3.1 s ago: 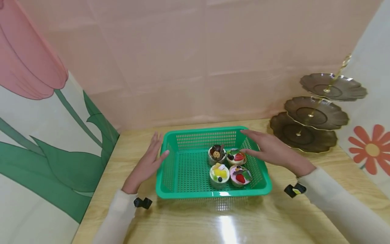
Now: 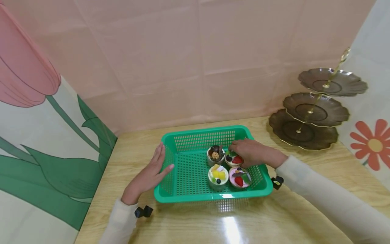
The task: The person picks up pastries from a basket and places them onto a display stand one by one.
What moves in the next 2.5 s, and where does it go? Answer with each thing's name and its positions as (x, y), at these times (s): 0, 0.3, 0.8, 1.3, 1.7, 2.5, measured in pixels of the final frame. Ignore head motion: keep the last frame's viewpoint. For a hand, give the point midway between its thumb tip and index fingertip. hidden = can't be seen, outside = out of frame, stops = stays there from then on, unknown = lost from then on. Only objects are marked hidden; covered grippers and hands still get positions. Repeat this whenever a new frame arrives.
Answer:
cream cupcake with strawberries and green leaf: (235, 159) (234, 160) (232, 156) (235, 150) (246, 143) (284, 116)
right hand: (242, 160) (241, 160) (239, 156) (241, 150) (253, 145) (292, 119)

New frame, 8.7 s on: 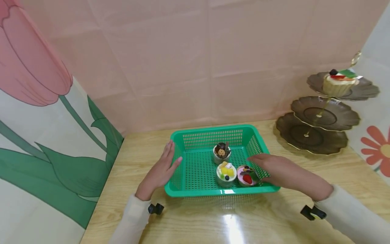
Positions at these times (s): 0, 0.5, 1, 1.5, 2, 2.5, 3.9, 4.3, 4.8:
pink frosted strawberry cupcake: (247, 177) (247, 177) (246, 177) (244, 176) (244, 176) (244, 174) (276, 146) (299, 137) (345, 114)
right hand: (263, 171) (256, 176) (253, 177) (252, 176) (252, 177) (252, 175) (284, 148) (309, 138) (353, 116)

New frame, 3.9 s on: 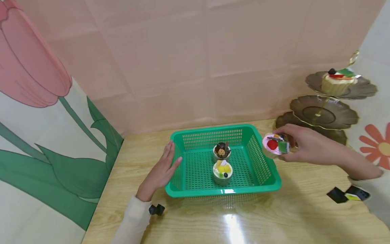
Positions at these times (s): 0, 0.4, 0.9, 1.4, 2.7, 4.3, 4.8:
pink frosted strawberry cupcake: (275, 145) (298, 137) (345, 113) (374, 94) (369, 72) hidden (363, 79)
right hand: (284, 147) (308, 137) (351, 115) (386, 136) (387, 136) unknown

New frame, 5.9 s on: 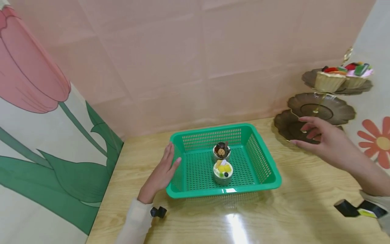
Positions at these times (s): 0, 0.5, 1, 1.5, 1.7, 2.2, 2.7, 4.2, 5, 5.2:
round white cake with yellow fruit: (223, 172) (223, 172) (223, 172) (223, 172) (223, 172) (223, 172) (222, 171) (224, 171) (229, 168) (234, 164)
right hand: (303, 132) (277, 153) (255, 161) (244, 162) (241, 163) (233, 170) (233, 170) (234, 170) (237, 167) (242, 164)

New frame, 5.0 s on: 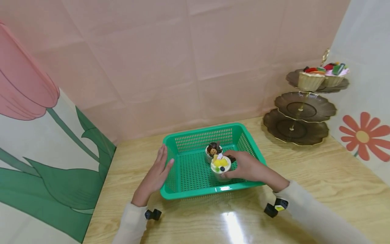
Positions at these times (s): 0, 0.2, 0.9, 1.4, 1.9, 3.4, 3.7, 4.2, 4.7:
round white cake with yellow fruit: (221, 167) (225, 162) (245, 142) (271, 129) (294, 120) (320, 108) (318, 108) (312, 107) (305, 106)
right hand: (229, 165) (234, 162) (255, 141) (281, 127) (304, 119) (326, 108) (325, 107) (320, 106) (313, 106)

